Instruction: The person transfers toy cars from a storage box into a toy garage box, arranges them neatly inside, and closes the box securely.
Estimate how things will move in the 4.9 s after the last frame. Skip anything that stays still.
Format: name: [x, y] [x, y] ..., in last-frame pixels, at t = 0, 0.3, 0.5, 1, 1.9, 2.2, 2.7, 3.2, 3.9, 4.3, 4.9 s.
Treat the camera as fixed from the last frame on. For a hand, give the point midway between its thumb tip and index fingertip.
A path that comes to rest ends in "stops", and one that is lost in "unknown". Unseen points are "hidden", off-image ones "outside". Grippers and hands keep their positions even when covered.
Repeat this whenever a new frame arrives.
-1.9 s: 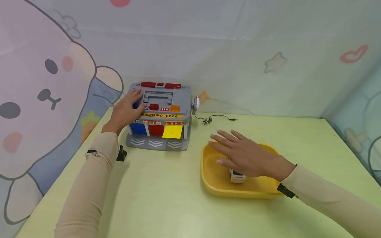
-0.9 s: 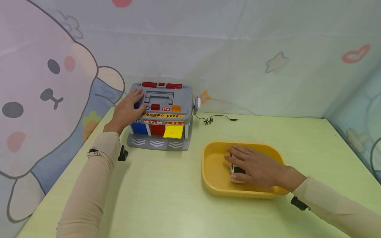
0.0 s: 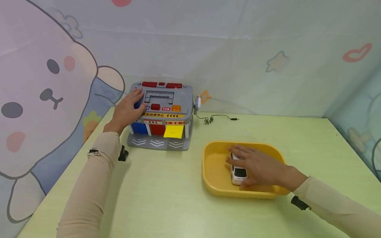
white toy ambulance car: [239, 171] [239, 172] [239, 172] [237, 171] [237, 169] [234, 164] [227, 156] [211, 151] [192, 155] [184, 161] [181, 168]
right hand: [229, 170] [228, 171] [228, 172] [229, 174] [229, 172] [227, 167] [220, 161] [206, 159] [188, 163] [182, 167] [178, 174]

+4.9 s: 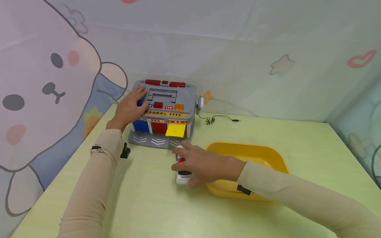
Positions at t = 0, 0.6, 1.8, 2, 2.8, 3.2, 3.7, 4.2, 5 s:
white toy ambulance car: [183, 167] [176, 165] [174, 152] [173, 150] [173, 147] [174, 140] [174, 139] [175, 139] hidden
right hand: [179, 173] [174, 169] [172, 153] [172, 150] [170, 146] [170, 141] [173, 143] [173, 143] [176, 139]

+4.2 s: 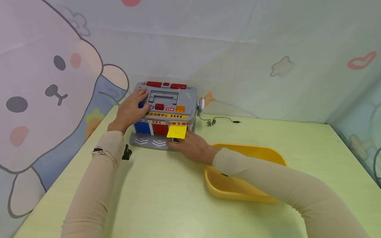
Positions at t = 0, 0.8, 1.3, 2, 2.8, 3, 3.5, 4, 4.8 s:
right hand: [174, 144] [177, 140] [175, 142] [176, 151] [181, 143] [181, 144] [179, 150] [179, 155] [176, 150]

